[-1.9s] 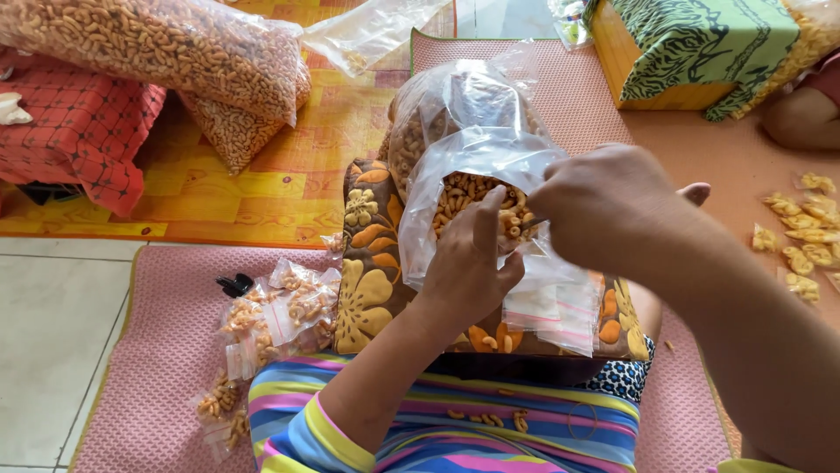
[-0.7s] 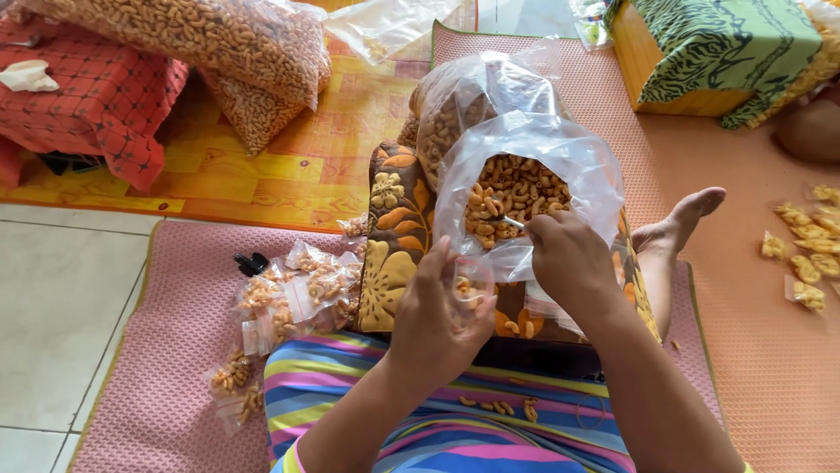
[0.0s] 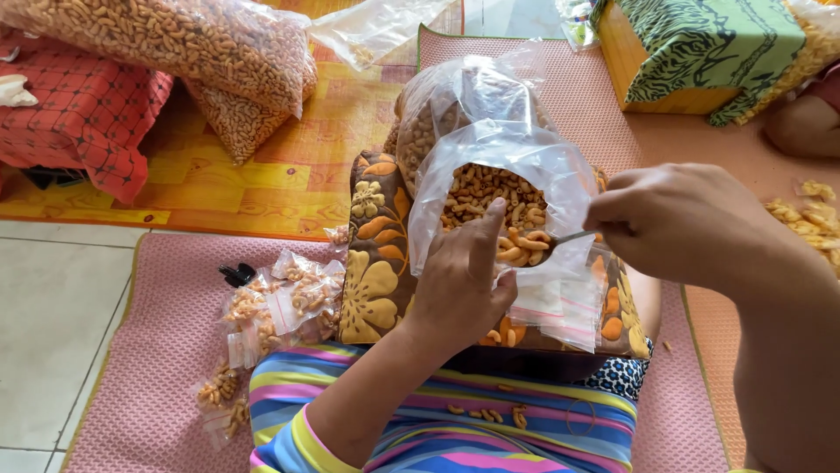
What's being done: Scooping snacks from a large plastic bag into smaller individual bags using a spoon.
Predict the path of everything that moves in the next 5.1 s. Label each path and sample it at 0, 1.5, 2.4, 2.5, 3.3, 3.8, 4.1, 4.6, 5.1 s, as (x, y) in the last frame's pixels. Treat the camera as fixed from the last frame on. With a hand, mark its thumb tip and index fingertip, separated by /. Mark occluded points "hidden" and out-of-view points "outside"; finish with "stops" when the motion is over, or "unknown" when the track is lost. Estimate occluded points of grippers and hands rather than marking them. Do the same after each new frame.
metal spoon: (562, 239) (570, 270) (579, 337) (580, 341) (574, 342) (584, 351) (522, 324) (620, 298) (550, 355)
small clear zip bag: (504, 268) (484, 318) (474, 352) (473, 354) (471, 366) (386, 328) (278, 306) hidden hidden
small clear zip bag: hidden hidden hidden hidden hidden hidden hidden (573, 302) (508, 354)
left hand: (507, 271)/(498, 203) (470, 307)/(412, 250) (452, 335)/(394, 272) (448, 336)/(397, 282) (468, 353)/(419, 281) (364, 304)/(359, 301) (241, 301)/(238, 296) (301, 300)/(302, 287) (503, 347)/(506, 337)
right hand: (605, 222)/(597, 235) (516, 283)/(525, 271) (511, 344)/(519, 335) (511, 341)/(517, 337) (485, 344)/(489, 339) (521, 332)/(533, 293) (537, 313)/(535, 293) (578, 302)/(566, 305) (514, 361)/(514, 332)

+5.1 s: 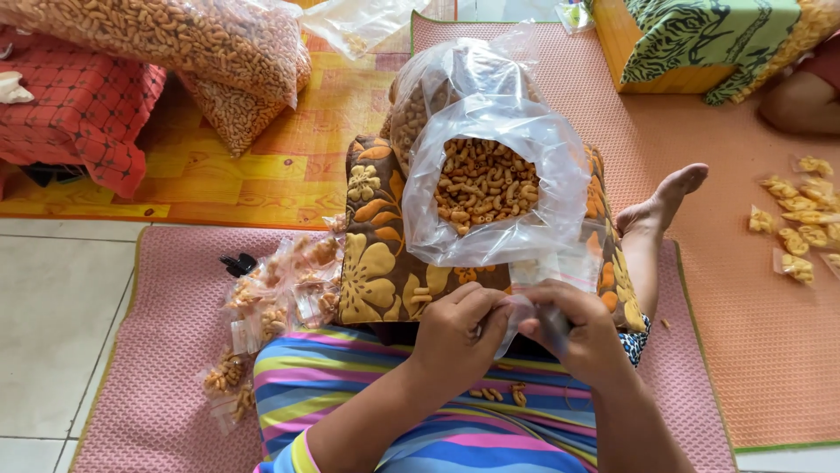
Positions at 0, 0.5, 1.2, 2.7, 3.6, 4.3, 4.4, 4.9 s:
metal spoon: (553, 322) (522, 343) (554, 317) (501, 213) (522, 252) (490, 250) (516, 217) (485, 214)
small clear zip bag: (512, 322) (504, 328) (490, 317) (443, 276) (450, 276) (467, 276) (442, 282) (434, 287)
left hand: (507, 313)/(509, 304) (490, 321)/(489, 318) (482, 322)/(478, 317) (462, 289)/(443, 262) (463, 290)/(445, 230) (475, 279)/(458, 223) (456, 288)/(429, 237) (452, 308)/(413, 251)
right hand: (518, 330)/(517, 303) (508, 330)/(507, 320) (504, 326)/(509, 329) (526, 227)/(527, 224) (563, 247)/(557, 252) (541, 257)/(535, 253) (578, 228)/(574, 230) (496, 220)/(502, 223)

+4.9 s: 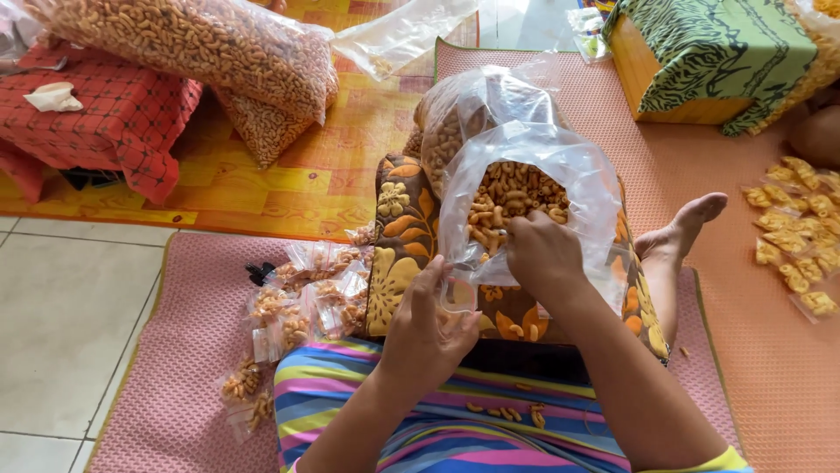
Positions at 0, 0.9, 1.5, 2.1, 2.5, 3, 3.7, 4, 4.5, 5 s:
metal spoon: (504, 229) (550, 262) (533, 265) (550, 281) (562, 319) (554, 341) (544, 353) (531, 364) (562, 337) (588, 298)
small clear zip bag: (457, 297) (499, 286) (479, 285) (494, 317) (500, 324) (495, 337) (499, 341) (488, 346) (400, 343) (273, 316)
left hand: (473, 319)/(438, 261) (503, 295)/(490, 229) (503, 283)/(455, 234) (474, 301)/(429, 248) (474, 317)/(435, 254) (475, 325)/(456, 271) (490, 331)/(464, 274) (484, 336)/(467, 283) (374, 334)/(371, 328) (294, 332)/(277, 322)
right hand: (515, 235)/(521, 238) (578, 251)/(582, 260) (558, 274)/(572, 248) (532, 298)/(530, 295) (535, 326)/(540, 308) (522, 322)/(528, 318) (501, 332)/(512, 331) (493, 338)/(500, 337) (559, 316)/(566, 312) (575, 299)/(590, 280)

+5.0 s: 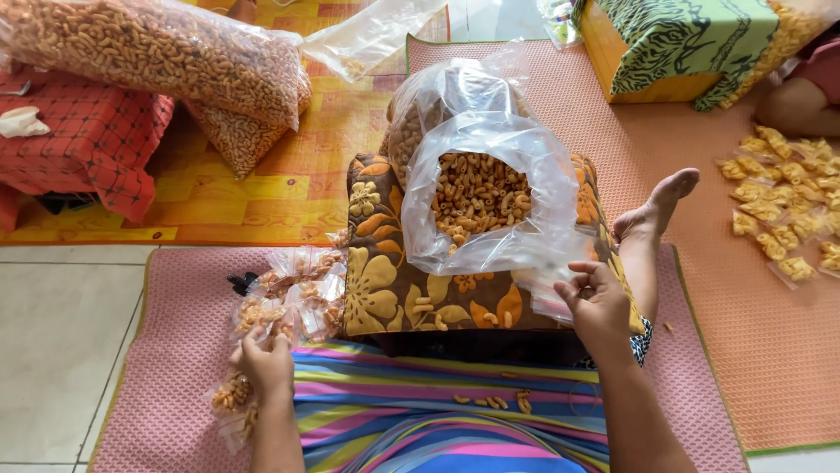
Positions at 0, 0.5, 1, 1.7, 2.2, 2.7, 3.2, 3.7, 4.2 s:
metal spoon: (570, 285) (569, 315) (523, 281) (535, 299) (502, 337) (504, 327) (533, 295) (549, 247) (514, 188)
small clear zip bag: hidden (509, 295) (510, 286) (488, 299) (472, 299) (484, 297) (468, 329) (431, 320) (424, 341)
left hand: (285, 340)/(266, 332) (492, 324)/(509, 298) (503, 291)/(504, 289) (487, 310)/(481, 296) (488, 339)/(485, 323) (486, 339)/(489, 328) (494, 392)/(476, 346) (421, 363)/(411, 361) (402, 360)/(393, 343)
right hand: (557, 287)/(571, 268) (522, 325)/(531, 310) (517, 295)/(526, 263) (508, 315)/(506, 305) (494, 345)/(489, 336) (499, 324)/(510, 321) (506, 314)/(491, 283) (522, 277)/(515, 244) (531, 204)/(537, 197)

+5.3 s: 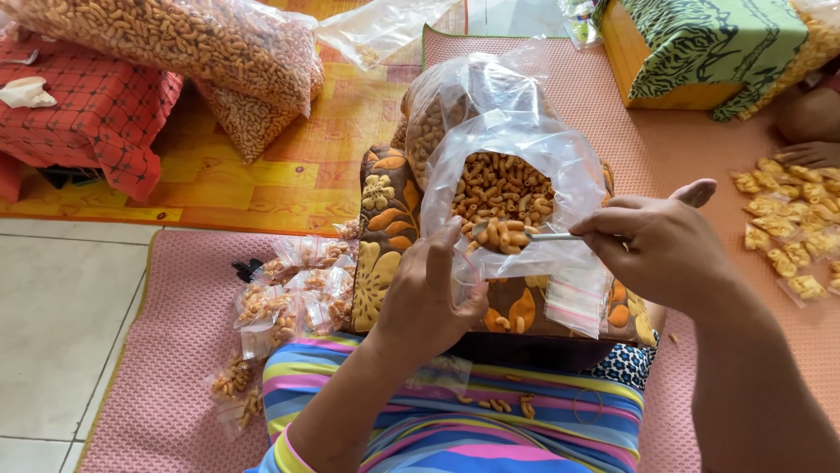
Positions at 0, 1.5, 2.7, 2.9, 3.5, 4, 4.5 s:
metal spoon: (541, 236) (503, 223) (540, 175) (560, 169) (544, 219) (547, 262) (526, 264)
small clear zip bag: (466, 279) (429, 285) (529, 196) (513, 185) (489, 250) (487, 322) (480, 333)
left hand: (478, 285)/(457, 225) (474, 295)/(426, 233) (525, 219)/(513, 152) (522, 212)/(487, 147) (512, 271)/(433, 205) (479, 295)/(416, 232) (472, 308)/(429, 258)
right hand: (596, 238)/(580, 229) (521, 236)/(528, 233) (577, 168)/(579, 167) (613, 169)/(624, 177) (535, 253)/(542, 250) (530, 295)/(535, 293) (512, 316)/(511, 287)

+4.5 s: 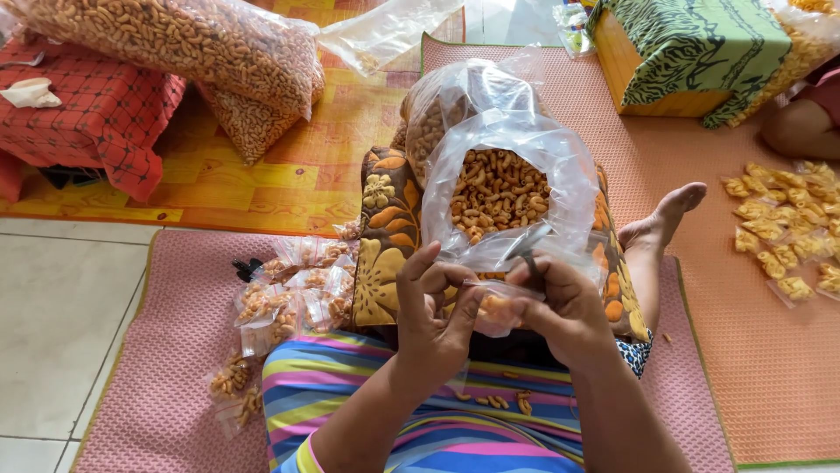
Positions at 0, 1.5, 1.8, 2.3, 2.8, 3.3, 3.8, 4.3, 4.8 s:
metal spoon: (530, 258) (527, 277) (544, 280) (537, 303) (521, 301) (509, 293) (481, 320) (496, 308) (525, 207)
small clear zip bag: (496, 309) (244, 370) (243, 379) stops
small clear zip bag: hidden hidden hidden (546, 294) (515, 288) (497, 286) (481, 283) (484, 282) (422, 285)
left hand: (479, 299)/(438, 248) (244, 361)/(237, 354) (350, 311)/(347, 304) (535, 297)/(549, 276) (530, 307)/(517, 280) (490, 307)/(502, 291) (490, 300)/(487, 305) (503, 325)/(482, 283) (444, 312)/(432, 313)
right hand: (516, 308)/(516, 280) (548, 290)/(553, 284) (555, 293)/(561, 288) (541, 300)/(541, 288) (518, 314)/(525, 303) (508, 306)/(515, 299) (488, 312)/(496, 306) (499, 295)/(508, 297) (551, 218)/(559, 227)

